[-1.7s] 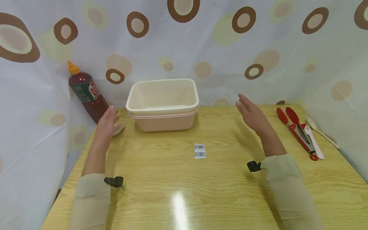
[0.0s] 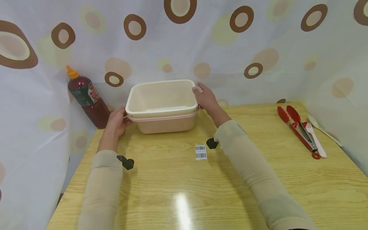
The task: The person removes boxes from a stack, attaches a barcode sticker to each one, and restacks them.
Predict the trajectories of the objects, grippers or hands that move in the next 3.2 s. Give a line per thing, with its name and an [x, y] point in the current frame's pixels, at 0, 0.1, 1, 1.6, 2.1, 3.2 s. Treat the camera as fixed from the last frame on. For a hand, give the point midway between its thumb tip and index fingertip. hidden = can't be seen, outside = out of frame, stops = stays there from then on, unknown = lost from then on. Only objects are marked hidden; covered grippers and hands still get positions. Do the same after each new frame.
cream plastic box: [162, 100] [162, 100] [162, 100] [161, 98] [160, 94] [161, 85]
right hand: [199, 86] [199, 86] [198, 88] [197, 84] [196, 79] [201, 63]

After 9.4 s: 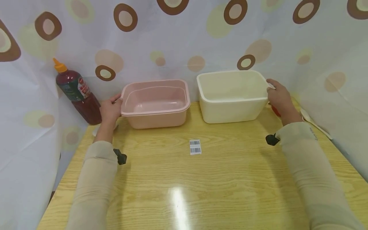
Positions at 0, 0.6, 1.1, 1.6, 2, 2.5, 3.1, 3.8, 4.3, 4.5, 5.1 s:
barcode sticker: [195, 151] [195, 151] [195, 151] [195, 151] [195, 151] [195, 151] [195, 147] [191, 138] [190, 135] [189, 134] [188, 131]
white backing sheet with barcode label: [195, 146] [195, 146] [195, 146] [195, 146] [195, 146] [195, 146] [195, 144] [190, 136] [190, 139] stops
left hand: [128, 96] [123, 87] [145, 88] [175, 113] [189, 131] [193, 143] [191, 143] [190, 132] [190, 135] stops
right hand: [269, 83] [274, 74] [255, 77] [221, 108] [205, 131] [200, 145] [199, 144] [195, 136] [195, 137] [194, 135] [193, 131]

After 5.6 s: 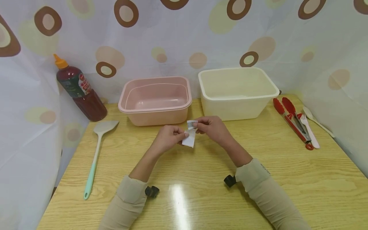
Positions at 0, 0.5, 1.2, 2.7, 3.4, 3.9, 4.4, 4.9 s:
barcode sticker: [192, 124] [193, 122] [190, 123] [158, 120] [156, 121] [155, 119] stops
white backing sheet with barcode label: [189, 139] [188, 147] [188, 157] stops
left hand: [191, 136] [191, 142] [190, 132] [160, 120] [157, 119] stops
right hand: [197, 124] [199, 120] [198, 123] [168, 121] [167, 122] stops

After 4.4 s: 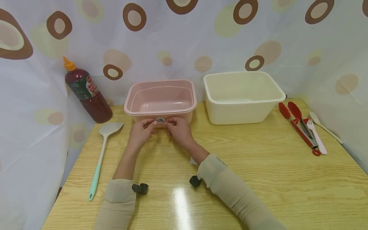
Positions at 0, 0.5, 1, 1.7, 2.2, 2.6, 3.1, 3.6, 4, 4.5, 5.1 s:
left hand: [161, 120] [161, 120] [161, 120] [161, 119] [161, 120] [161, 120] [161, 120] [163, 120] [164, 121] [163, 122] [180, 129]
right hand: [170, 123] [170, 123] [169, 122] [169, 122] [170, 121] [170, 121] [170, 120] [167, 120] [167, 122] [169, 125] [191, 134]

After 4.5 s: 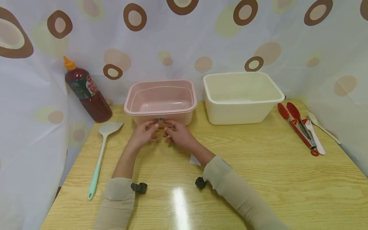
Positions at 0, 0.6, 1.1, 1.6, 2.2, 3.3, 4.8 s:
white backing sheet with barcode label: [194, 160] [194, 160] [194, 160] [197, 159] [199, 148] [194, 133] [196, 138]
left hand: [163, 122] [179, 129] [193, 142] [194, 146] [196, 143] [194, 137] [196, 140]
right hand: [169, 125] [190, 134] [197, 147] [199, 153] [203, 140] [201, 128] [200, 136]

